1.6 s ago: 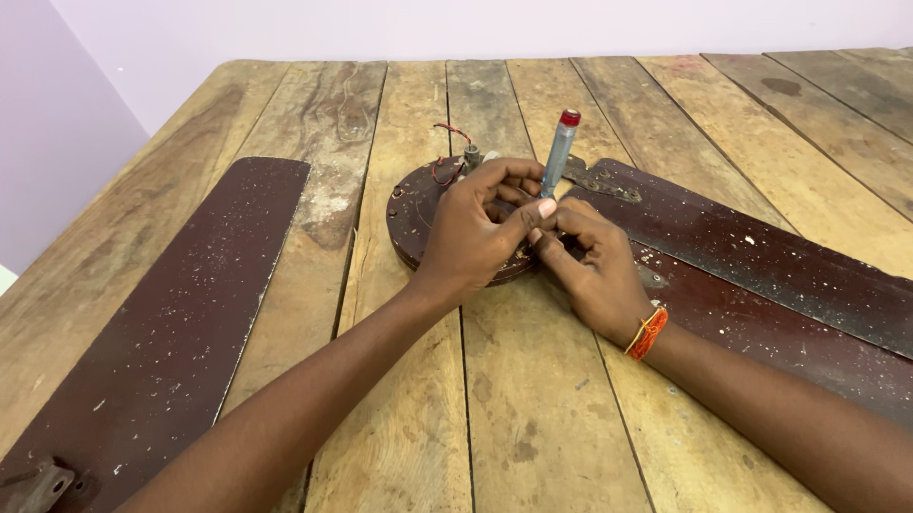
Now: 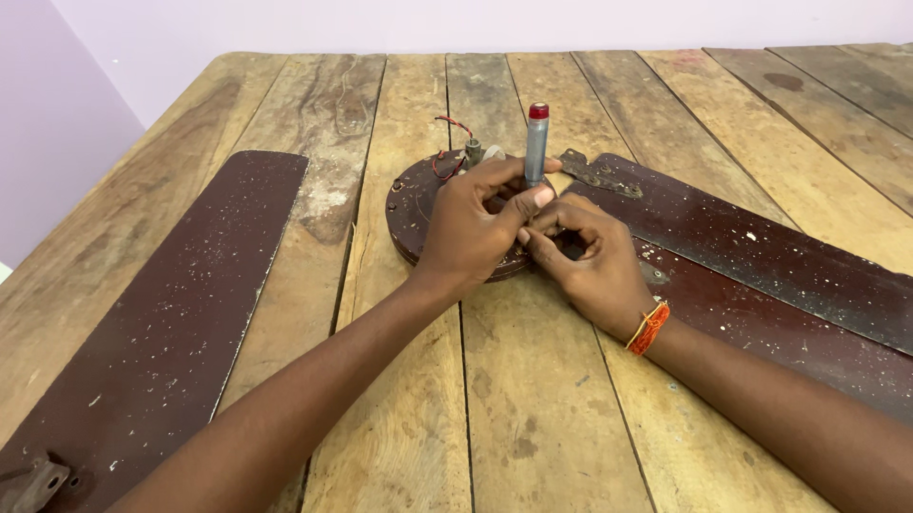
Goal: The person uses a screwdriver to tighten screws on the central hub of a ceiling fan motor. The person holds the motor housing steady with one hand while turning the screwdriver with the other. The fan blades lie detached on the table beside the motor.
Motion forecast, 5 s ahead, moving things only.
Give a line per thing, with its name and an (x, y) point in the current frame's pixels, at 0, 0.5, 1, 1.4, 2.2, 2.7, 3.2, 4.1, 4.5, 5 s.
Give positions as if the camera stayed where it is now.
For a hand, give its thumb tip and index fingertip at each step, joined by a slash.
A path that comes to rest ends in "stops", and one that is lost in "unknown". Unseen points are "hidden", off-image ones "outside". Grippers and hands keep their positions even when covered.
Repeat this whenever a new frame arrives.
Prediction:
left hand: (548, 190)/(558, 166) (537, 188)/(550, 148) (540, 186)/(556, 167) (545, 191)/(548, 158) (535, 187)/(539, 162) (532, 187)/(546, 157) (530, 192)/(544, 165) stops

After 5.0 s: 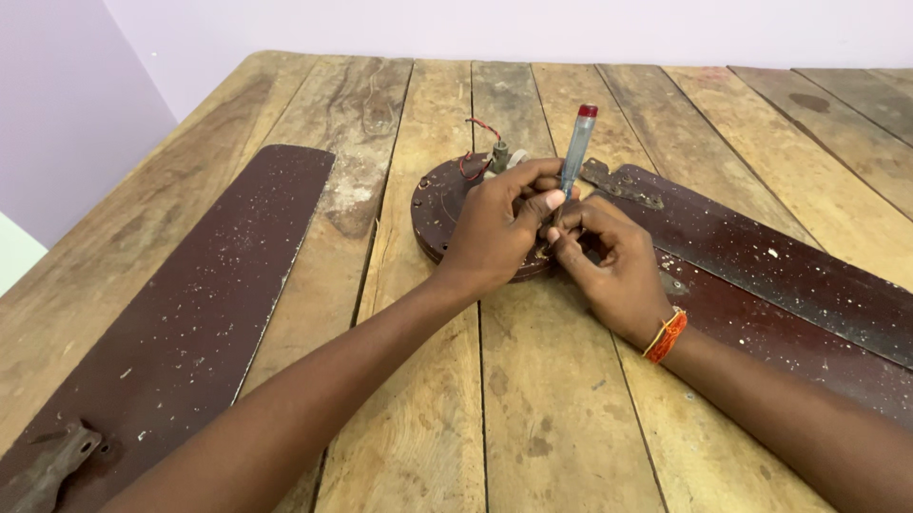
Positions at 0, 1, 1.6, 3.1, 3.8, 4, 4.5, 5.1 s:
left hand: (556, 195)/(567, 166) (557, 192)/(567, 165) (571, 197)/(576, 177) (562, 192)/(576, 164) (562, 205)/(567, 171) (560, 205)/(569, 169) (568, 206)/(580, 177) (567, 217)/(570, 193)

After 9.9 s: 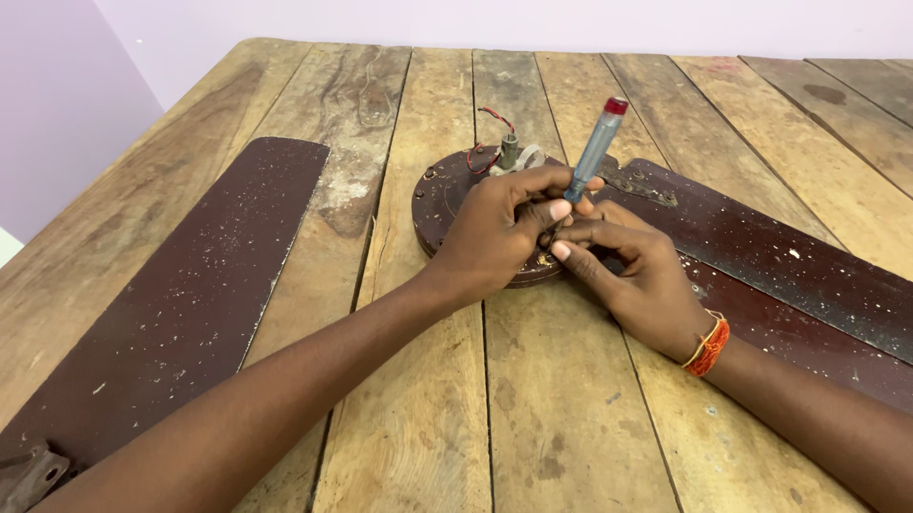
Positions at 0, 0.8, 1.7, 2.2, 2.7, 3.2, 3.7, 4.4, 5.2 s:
grey screwdriver with red cap: (586, 164) (593, 167) (611, 175) (646, 143) (625, 141) (621, 144) (646, 159) (624, 163) (615, 189)
left hand: (570, 208)/(596, 183) (579, 215)/(586, 180) (584, 217)/(595, 172) (592, 177)/(599, 152) (607, 181)/(594, 127) (442, 172)/(436, 122) (438, 168)/(433, 165) (374, 178)/(392, 182) (385, 165)/(403, 174)
right hand: (560, 254)/(552, 240) (557, 257)/(560, 251) (561, 257)/(560, 246) (603, 223)/(588, 206) (603, 221)/(591, 210) (607, 218)/(597, 203) (629, 217)/(612, 210) (635, 197)/(603, 205) (624, 216)/(605, 214)

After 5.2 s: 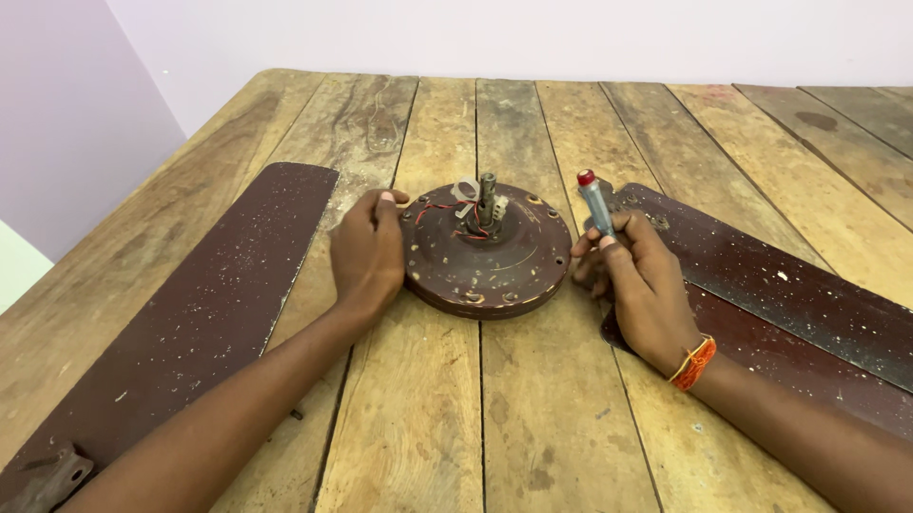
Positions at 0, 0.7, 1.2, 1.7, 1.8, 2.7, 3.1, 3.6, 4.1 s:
grey screwdriver with red cap: (601, 215) (609, 214) (604, 207) (603, 222) (609, 229) (610, 233) (604, 220) (614, 227) (612, 236)
left hand: (385, 194)/(402, 201) (390, 198)/(403, 170) (491, 272)/(517, 249) (490, 280)/(515, 263) (489, 280)/(515, 264) (492, 281)/(517, 267) stops
right hand: (609, 240)/(592, 238) (601, 238)/(598, 213) (587, 247)/(577, 214) (592, 255)/(569, 229) (593, 256)/(570, 238) (577, 266)/(572, 247) (565, 269)/(563, 242) (565, 274)/(561, 262) (565, 276)/(561, 265)

